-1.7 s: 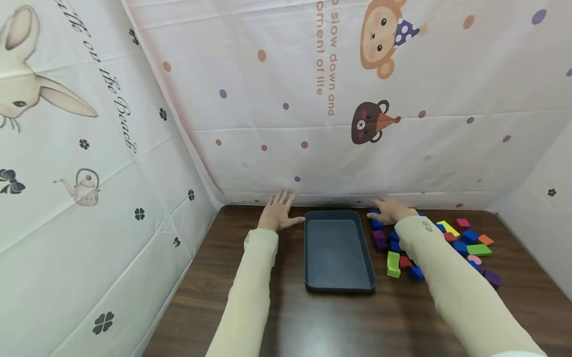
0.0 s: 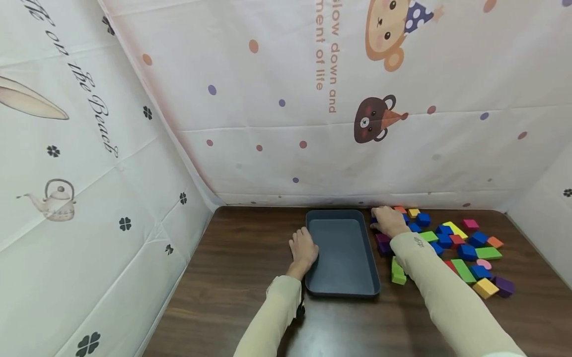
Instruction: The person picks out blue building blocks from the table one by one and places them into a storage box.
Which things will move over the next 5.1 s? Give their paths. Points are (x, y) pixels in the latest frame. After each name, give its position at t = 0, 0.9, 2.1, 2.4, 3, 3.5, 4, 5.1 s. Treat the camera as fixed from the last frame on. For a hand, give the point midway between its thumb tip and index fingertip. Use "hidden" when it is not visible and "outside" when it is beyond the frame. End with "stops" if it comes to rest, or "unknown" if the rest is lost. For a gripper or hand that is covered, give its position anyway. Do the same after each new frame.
blue cube block: hidden (370, 211) (320, 216) (313, 222) stops
right hand: (377, 225) (374, 211) (324, 219) (318, 224) (326, 218) (382, 217) (387, 223) (387, 224)

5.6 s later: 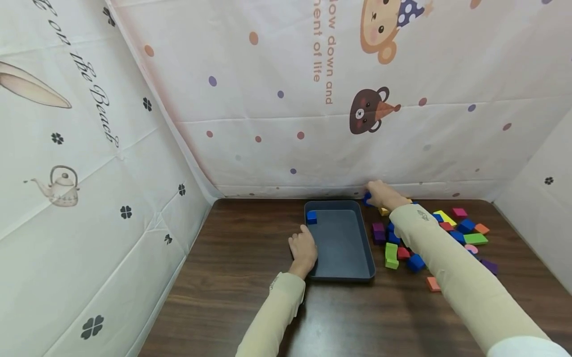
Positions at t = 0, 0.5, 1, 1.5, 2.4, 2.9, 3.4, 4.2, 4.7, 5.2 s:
blue cube block: (367, 197) (340, 204) (328, 215) (324, 217) stops
blue cube block: (395, 208) (395, 208) (395, 208) (395, 208) (395, 208) (395, 208) (395, 208) hidden hidden (389, 194)
right hand: (368, 199) (341, 204) (330, 216) (325, 219) (330, 210) (379, 192) (398, 208) (395, 212) (395, 206) (395, 195)

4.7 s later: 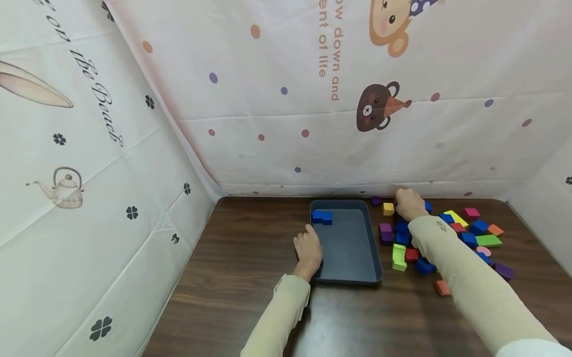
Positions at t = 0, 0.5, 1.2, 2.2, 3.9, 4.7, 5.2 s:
blue cube block: hidden (397, 193) (371, 193) (341, 214) (335, 217) stops
blue cube block: (415, 217) (415, 217) (415, 217) (415, 217) hidden (414, 213) (401, 201)
right hand: (404, 205) (404, 195) (377, 193) (345, 213) unknown

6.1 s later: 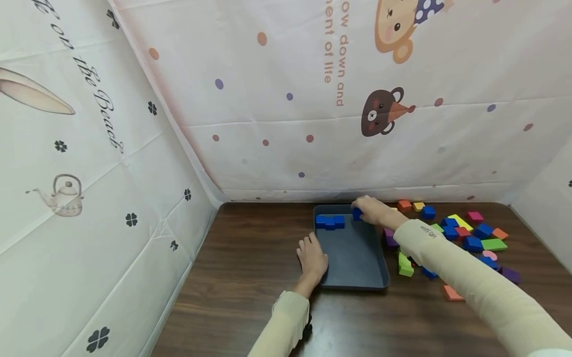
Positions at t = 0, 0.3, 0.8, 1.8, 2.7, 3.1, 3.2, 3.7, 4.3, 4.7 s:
blue cube block: (357, 213) (350, 221) stops
blue cube block: (428, 212) (428, 212) (428, 212) hidden hidden (421, 220) (421, 217) (410, 202) (382, 200) (366, 205)
right hand: (360, 212) (353, 218) (348, 220) unknown

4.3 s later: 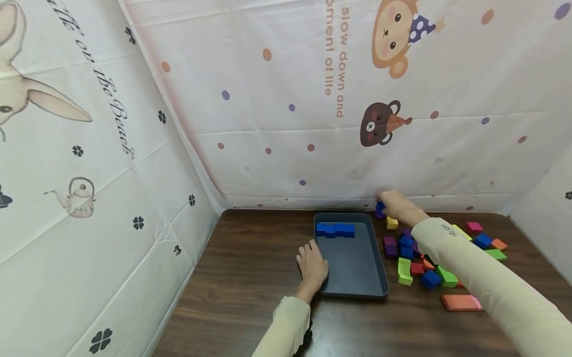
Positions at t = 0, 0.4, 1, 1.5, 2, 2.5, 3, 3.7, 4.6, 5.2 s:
blue cube block: (381, 207) (365, 212) (356, 227) stops
blue cube block: (406, 241) (406, 241) (406, 241) (406, 241) (406, 241) (406, 241) (403, 241) (388, 223) (338, 236) (331, 245)
right hand: (385, 208) (369, 214) (359, 228) (359, 229) (385, 220) (407, 242) (407, 245) (390, 225) (342, 238) (336, 238)

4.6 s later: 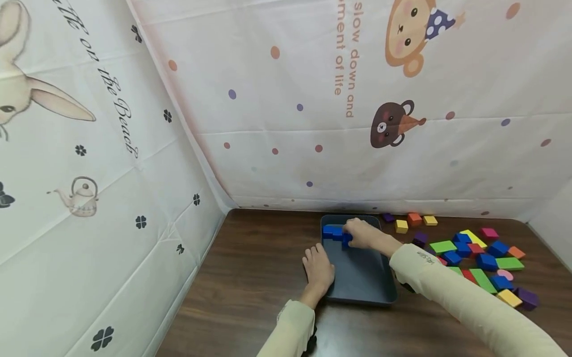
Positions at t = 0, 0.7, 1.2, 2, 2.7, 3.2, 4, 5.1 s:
blue cube block: (346, 239) (338, 248) stops
blue cube block: (417, 258) (417, 258) (417, 258) (413, 258) (397, 235) (369, 234) (347, 247) (350, 248)
right hand: (350, 241) (343, 240) (401, 246) (419, 262) (399, 239) (372, 237) (349, 248) unknown

